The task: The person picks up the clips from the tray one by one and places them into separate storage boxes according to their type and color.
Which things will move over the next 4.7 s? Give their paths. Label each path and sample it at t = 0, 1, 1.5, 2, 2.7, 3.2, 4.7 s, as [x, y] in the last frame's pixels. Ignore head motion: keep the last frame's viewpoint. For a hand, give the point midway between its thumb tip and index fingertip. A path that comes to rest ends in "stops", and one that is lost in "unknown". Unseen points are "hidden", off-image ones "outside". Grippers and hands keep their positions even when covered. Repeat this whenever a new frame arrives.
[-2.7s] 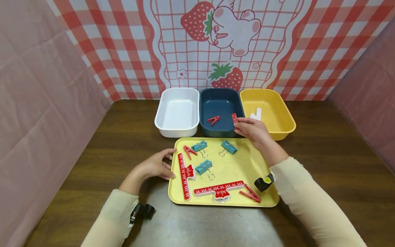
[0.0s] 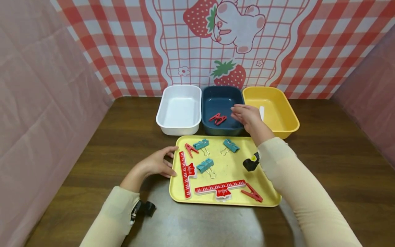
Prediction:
teal binder clip: [230, 146] [230, 146] [230, 146] [230, 146] [230, 146] [231, 144] [221, 137]
right hand: [237, 107] [241, 115] [241, 122] [240, 130] [232, 142] [232, 139] [224, 133]

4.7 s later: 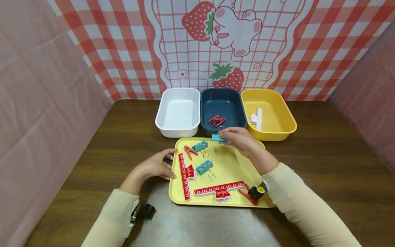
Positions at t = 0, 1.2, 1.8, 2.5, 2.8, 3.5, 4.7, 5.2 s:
teal binder clip: [220, 139] [208, 128] [202, 126] [196, 121] [193, 121] [190, 117] [187, 126] [187, 126]
right hand: [223, 134] [212, 123] [205, 121] [200, 116] [197, 115] [194, 111] [199, 113] [198, 118]

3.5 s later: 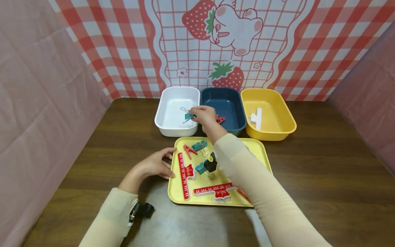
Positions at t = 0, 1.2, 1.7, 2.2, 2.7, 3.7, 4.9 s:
teal binder clip: [190, 117] [187, 125] stops
right hand: [194, 110] [199, 112] [198, 117] [199, 124] [198, 137] [203, 144] [203, 136]

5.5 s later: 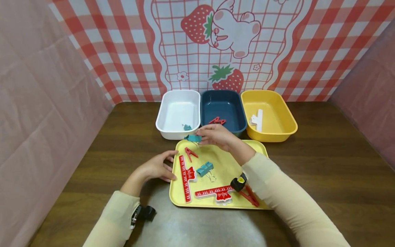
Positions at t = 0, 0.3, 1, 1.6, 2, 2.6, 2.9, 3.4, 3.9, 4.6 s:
teal binder clip: [194, 139] [193, 134] [192, 122] [191, 119] [191, 118] [191, 124] stops
right hand: [200, 133] [199, 129] [199, 117] [197, 113] [196, 111] [199, 111] [201, 112] [208, 117] [213, 122] [221, 134]

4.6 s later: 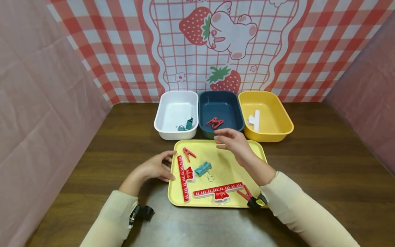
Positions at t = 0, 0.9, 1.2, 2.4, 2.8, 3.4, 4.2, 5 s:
long red clothespin: [246, 195] [246, 195] [246, 195] [248, 194] [248, 192] [247, 184] [244, 167] [241, 151]
right hand: [219, 134] [232, 153] [235, 162] [247, 192] [247, 191] [247, 181] [245, 165] [241, 148]

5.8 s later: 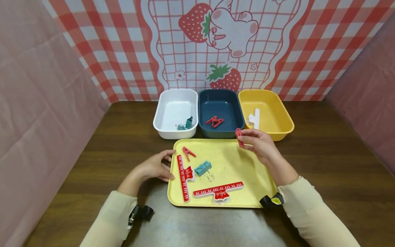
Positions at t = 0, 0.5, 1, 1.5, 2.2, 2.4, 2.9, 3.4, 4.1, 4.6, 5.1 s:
long red clothespin: [239, 138] [237, 132] [235, 127] [234, 122] [230, 116] [228, 115] [227, 117] [227, 123] stops
right hand: [241, 135] [239, 129] [239, 125] [237, 120] [233, 114] [232, 113] [232, 109] [233, 108] [236, 114] [236, 117] [234, 124]

